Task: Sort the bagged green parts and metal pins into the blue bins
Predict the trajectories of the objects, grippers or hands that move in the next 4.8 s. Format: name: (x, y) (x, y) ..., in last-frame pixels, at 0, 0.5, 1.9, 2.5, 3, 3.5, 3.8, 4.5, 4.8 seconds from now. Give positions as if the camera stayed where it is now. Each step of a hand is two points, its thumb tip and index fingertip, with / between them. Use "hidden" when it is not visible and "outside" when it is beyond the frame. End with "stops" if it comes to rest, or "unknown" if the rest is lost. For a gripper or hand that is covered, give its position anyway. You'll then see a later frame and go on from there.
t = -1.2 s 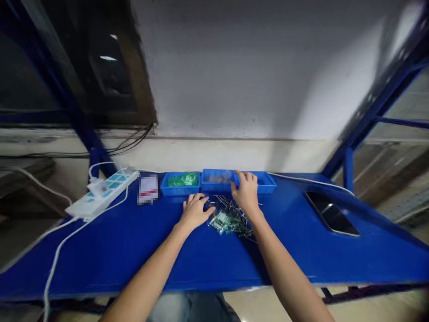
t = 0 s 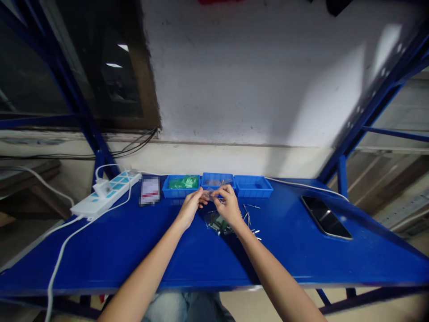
small clear bag of parts: (207, 194) (211, 193) (192, 187) hidden hidden hidden hidden hidden hidden
thin metal pin: hidden hidden hidden hidden hidden (215, 195) (215, 196) (237, 186) hidden
left hand: (204, 190)/(209, 193) (208, 198)/(211, 195) (199, 186)/(198, 186) (220, 189)/(220, 180) (210, 197)/(211, 198) (212, 195)/(213, 196) (212, 192)/(213, 200) stops
right hand: (216, 197)/(211, 196) (215, 191)/(213, 196) (216, 199)/(208, 194) (243, 182)/(239, 182) (226, 191)/(223, 191) (219, 193)/(219, 199) (217, 196)/(217, 198) (235, 187)/(236, 187) (219, 197)/(218, 199)

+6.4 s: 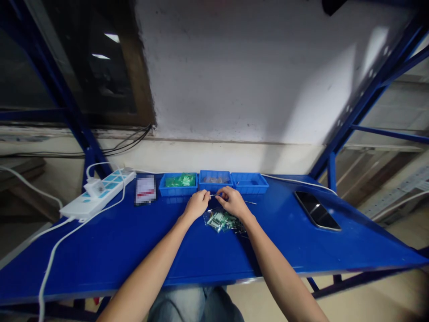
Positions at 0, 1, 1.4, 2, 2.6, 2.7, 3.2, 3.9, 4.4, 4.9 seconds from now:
thin metal pin: (214, 196) (236, 180) (247, 181) hidden hidden hidden hidden hidden hidden hidden
thin metal pin: hidden hidden hidden (212, 198) (212, 195) (221, 184) hidden hidden hidden hidden
left hand: (209, 192)/(211, 200) (214, 199)/(212, 197) (208, 204)/(209, 207) (210, 194)/(209, 202) (207, 191)/(209, 200) (207, 193)/(210, 199) (212, 198)/(213, 198) (212, 193)/(213, 195) stops
right hand: (217, 196)/(217, 195) (237, 181)/(233, 186) (244, 179)/(245, 179) (216, 197)/(215, 199) (218, 195)/(216, 197) (226, 185)/(225, 189) (223, 191)/(222, 191) (222, 197)/(220, 199) stops

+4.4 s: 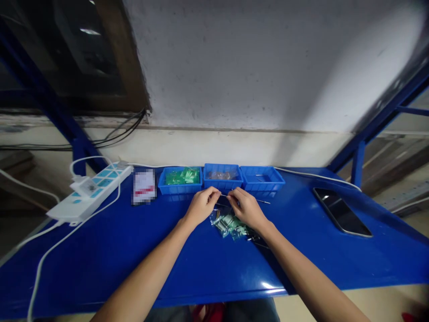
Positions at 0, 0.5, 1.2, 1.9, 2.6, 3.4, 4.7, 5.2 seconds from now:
right hand: (229, 197)/(227, 200) (231, 196)/(228, 198) (234, 197)/(237, 202) (230, 200)/(229, 205) (228, 202)/(227, 202) (234, 195)/(233, 193) (232, 196)/(230, 200) (233, 196)/(230, 197)

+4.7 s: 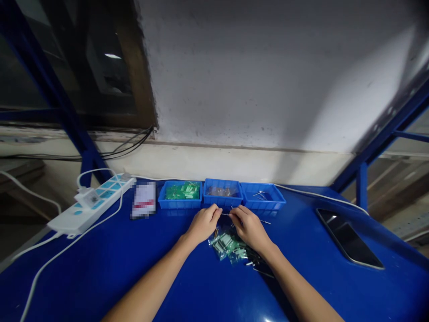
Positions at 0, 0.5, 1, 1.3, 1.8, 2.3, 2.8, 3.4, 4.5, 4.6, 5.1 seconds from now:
thin metal pin: (225, 214) (226, 212) (247, 203) (252, 200) hidden hidden hidden hidden hidden hidden hidden
thin metal pin: hidden hidden hidden hidden hidden hidden hidden (226, 216) (227, 212) (227, 212) (278, 196)
left hand: (221, 210)/(219, 218) (221, 211)/(222, 218) (223, 216)/(226, 217) (224, 216)/(226, 219) (224, 217)/(226, 220) (221, 220)/(225, 215) (226, 220)/(226, 221) (222, 211)/(222, 220) (223, 212)/(223, 217) (223, 212)/(224, 217) (224, 223)/(225, 223)
right hand: (232, 214)/(229, 218) (232, 214)/(229, 215) (250, 203)/(249, 213) (249, 200)/(251, 203) (234, 215)/(231, 211) (233, 222)/(221, 218) (235, 214)/(233, 207) (232, 216)/(231, 219) (232, 213)/(231, 219) (232, 214)/(230, 219) (285, 202)/(277, 204)

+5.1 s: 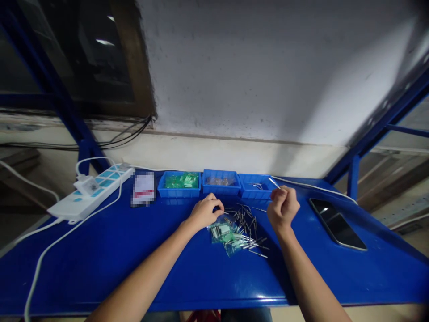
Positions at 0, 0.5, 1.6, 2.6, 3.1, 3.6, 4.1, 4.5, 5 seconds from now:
thin metal pin: hidden hidden hidden (225, 201) (226, 200) (225, 200) (232, 194) (248, 186) hidden
left hand: (222, 211)/(222, 211) (220, 207)/(221, 208) (220, 199)/(219, 202) (221, 200)/(221, 200) (222, 202)/(221, 200) (223, 201)/(223, 203) (224, 200)/(225, 202) (229, 205)/(230, 207) (225, 198)/(223, 206)
right hand: (280, 189)/(272, 191) (229, 202)/(230, 201) (244, 193)/(244, 204) (229, 201)/(232, 209) (230, 200)/(232, 209) (229, 203)/(227, 204) (238, 197)/(234, 198) (247, 191)/(247, 194) (230, 203)/(228, 203)

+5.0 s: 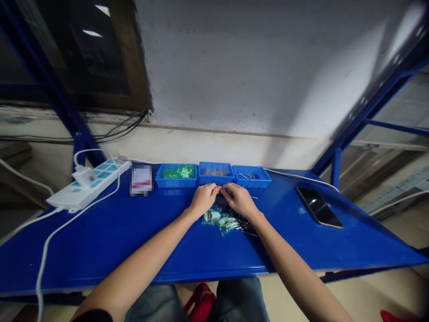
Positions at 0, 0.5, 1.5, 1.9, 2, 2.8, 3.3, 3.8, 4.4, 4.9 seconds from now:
thin metal pin: (221, 188) (222, 188) (244, 177) hidden hidden hidden hidden hidden hidden hidden
thin metal pin: hidden hidden hidden (222, 198) (223, 198) (224, 188) (224, 187) (224, 187) (224, 187) (245, 172)
left hand: (219, 187)/(218, 194) (220, 187)/(219, 194) (223, 202)/(223, 202) (216, 198)/(218, 198) (217, 198)/(219, 198) (219, 188)/(221, 191) (220, 189)/(221, 189) (220, 188)/(222, 189) (219, 187)/(221, 188) (231, 201)/(226, 196)
right hand: (224, 191)/(222, 192) (224, 191)/(223, 191) (248, 178)/(249, 178) (228, 197)/(225, 195) (227, 195)/(226, 198) (227, 189)/(226, 190) (228, 188)/(227, 188) (228, 187)/(227, 193) (229, 186)/(226, 191) (250, 174)/(251, 178)

